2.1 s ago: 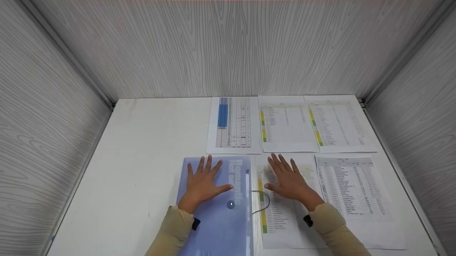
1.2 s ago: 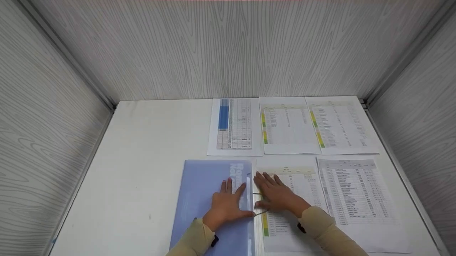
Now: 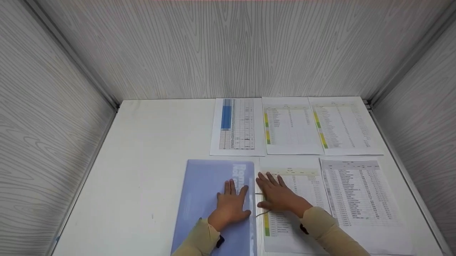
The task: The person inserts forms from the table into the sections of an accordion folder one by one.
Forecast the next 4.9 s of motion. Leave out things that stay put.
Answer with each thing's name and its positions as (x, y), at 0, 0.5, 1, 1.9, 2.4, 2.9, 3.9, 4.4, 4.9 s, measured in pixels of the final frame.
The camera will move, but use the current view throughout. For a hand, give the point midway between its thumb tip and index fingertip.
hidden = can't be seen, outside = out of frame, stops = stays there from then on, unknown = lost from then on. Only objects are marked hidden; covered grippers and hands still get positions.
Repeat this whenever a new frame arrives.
left hand: (246, 194) (246, 193) (249, 196) (246, 193) (245, 192) (245, 192) (239, 194) (226, 188) (213, 182)

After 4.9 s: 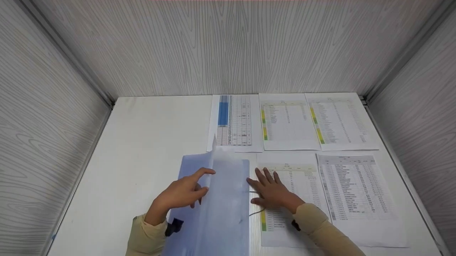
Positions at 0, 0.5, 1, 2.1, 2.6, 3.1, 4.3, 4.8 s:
left hand: (210, 178) (212, 187) (208, 184) (205, 184) (198, 182) (195, 181) (202, 183) (201, 184)

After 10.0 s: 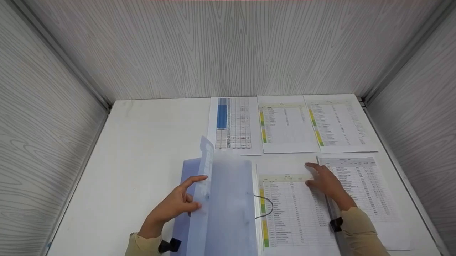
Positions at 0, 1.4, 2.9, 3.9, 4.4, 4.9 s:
printed form with yellow-green stripe: (294, 211) (307, 199) (289, 183) (256, 200) (253, 204) (250, 204)
right hand: (302, 169) (321, 160) (309, 142) (271, 155) (266, 157) (265, 160)

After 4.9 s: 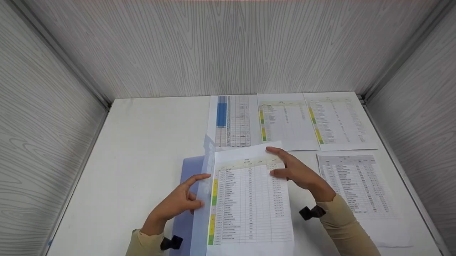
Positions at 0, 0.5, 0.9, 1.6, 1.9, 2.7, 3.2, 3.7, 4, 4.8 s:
printed form with yellow-green stripe: (249, 201) (245, 201) (246, 202) (234, 201) (230, 201) (231, 202) (226, 203) (222, 203) stops
right hand: (264, 158) (260, 157) (263, 160) (248, 160) (245, 161) (246, 170) (237, 169) (231, 170) (232, 171) (229, 175)

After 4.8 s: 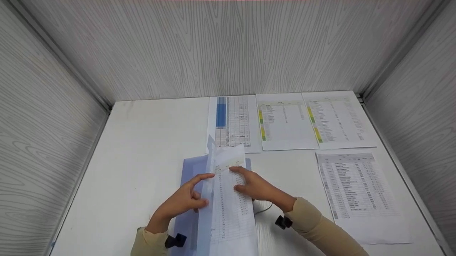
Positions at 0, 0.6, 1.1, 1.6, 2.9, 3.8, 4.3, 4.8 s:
right hand: (228, 174) (229, 172) (235, 170) (227, 175) (229, 181) (222, 183) stops

